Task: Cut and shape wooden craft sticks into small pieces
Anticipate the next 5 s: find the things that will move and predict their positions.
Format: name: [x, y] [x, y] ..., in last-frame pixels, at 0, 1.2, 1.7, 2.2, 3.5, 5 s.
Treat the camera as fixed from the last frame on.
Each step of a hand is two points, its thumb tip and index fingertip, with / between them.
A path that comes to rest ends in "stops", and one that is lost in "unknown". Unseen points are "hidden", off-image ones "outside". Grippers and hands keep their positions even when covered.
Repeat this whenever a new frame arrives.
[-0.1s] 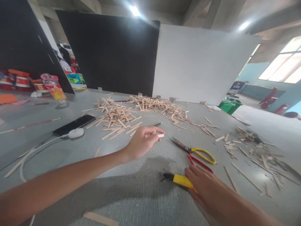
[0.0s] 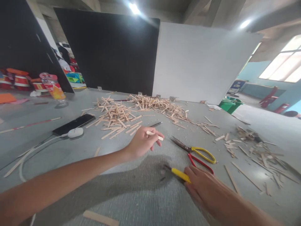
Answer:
yellow and black utility knife: [183, 176] [182, 164] [183, 164] [183, 166] stops
wooden craft stick: [155, 136] [164, 142] [165, 143] [166, 143] [166, 145] [167, 147]
left hand: [160, 136]/[152, 142] [165, 149]/[160, 156] [164, 151]/[160, 157] [162, 151]/[158, 158] [164, 154]/[160, 159] [163, 155]/[159, 160]
right hand: [189, 181]/[185, 182] [184, 170]/[179, 156] [184, 168]/[178, 155] [183, 171]/[177, 157] [183, 168]/[179, 156] [185, 169]/[178, 156]

